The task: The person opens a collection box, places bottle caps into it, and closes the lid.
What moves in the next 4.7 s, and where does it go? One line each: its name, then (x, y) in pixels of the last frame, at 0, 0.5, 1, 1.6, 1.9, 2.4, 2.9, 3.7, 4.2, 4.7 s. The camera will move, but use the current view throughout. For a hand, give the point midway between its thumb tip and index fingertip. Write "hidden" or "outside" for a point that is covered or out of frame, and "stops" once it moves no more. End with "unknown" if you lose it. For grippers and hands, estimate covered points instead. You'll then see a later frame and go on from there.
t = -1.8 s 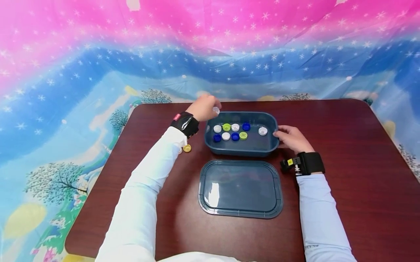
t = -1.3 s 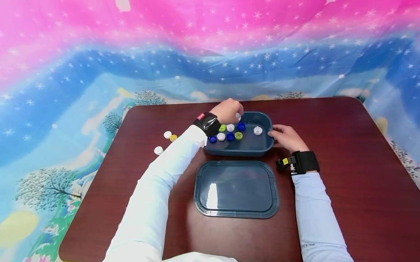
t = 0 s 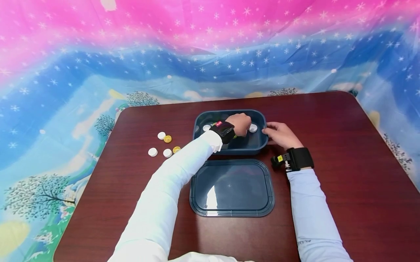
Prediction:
left hand: (245, 130) (245, 130) (244, 129) (248, 128) (245, 124) (228, 122) (182, 124) (162, 135) stops

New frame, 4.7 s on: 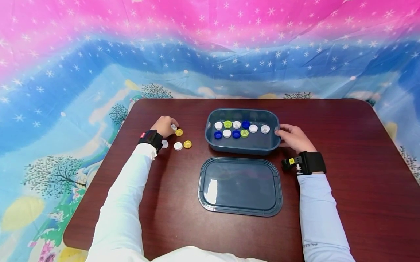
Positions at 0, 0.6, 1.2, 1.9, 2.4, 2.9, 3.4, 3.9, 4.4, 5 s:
white bottle cap: (173, 127) (176, 119) (209, 109) (255, 123) (266, 135) hidden hidden hidden hidden (265, 138)
left hand: (176, 129) (179, 121) (212, 110) (259, 125) (268, 136) (269, 140) (270, 138) (270, 139) (270, 139) (255, 123)

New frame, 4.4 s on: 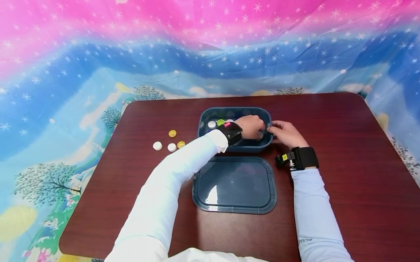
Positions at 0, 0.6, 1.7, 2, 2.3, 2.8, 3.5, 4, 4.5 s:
yellow bottle cap: (173, 133) (173, 133) (173, 133) (172, 133) (173, 132) (172, 131) (175, 123) (191, 110) (220, 113)
left hand: (262, 136) (246, 121) (177, 126) (177, 132) (177, 133) (176, 132) (179, 126) (197, 112) (226, 115)

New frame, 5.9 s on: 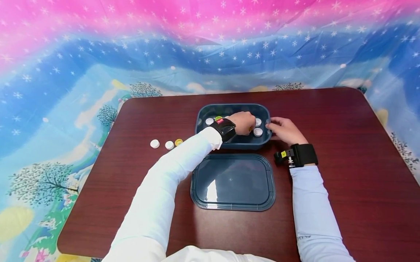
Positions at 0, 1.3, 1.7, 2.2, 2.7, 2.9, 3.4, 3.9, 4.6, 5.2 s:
left hand: (252, 132) (253, 131) (253, 131) (249, 126) (222, 114) (208, 113) (174, 123) (158, 138) (157, 141) (159, 137)

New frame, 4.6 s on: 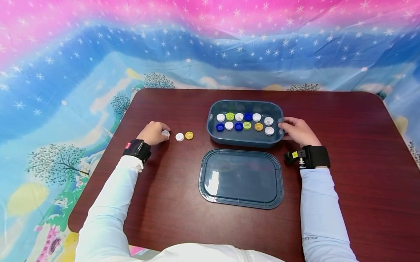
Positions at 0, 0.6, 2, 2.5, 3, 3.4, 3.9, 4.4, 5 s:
white bottle cap: (165, 134) (167, 130) (230, 114) (252, 124) (268, 131) hidden hidden hidden hidden
left hand: (169, 133) (171, 129) (236, 115) (257, 126) (271, 133) (270, 134) (272, 137) stops

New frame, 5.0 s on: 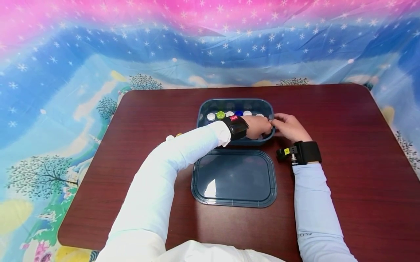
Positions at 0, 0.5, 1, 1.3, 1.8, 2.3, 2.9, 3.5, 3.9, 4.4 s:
yellow bottle cap: (179, 135) (179, 135) (179, 135) (179, 135) (179, 135) (179, 135) (179, 136) (178, 134) (178, 128) (190, 114)
left hand: (263, 137) (262, 134) (234, 116) (212, 114) (183, 123) (184, 135) (184, 138) (183, 136) (183, 131) (195, 117)

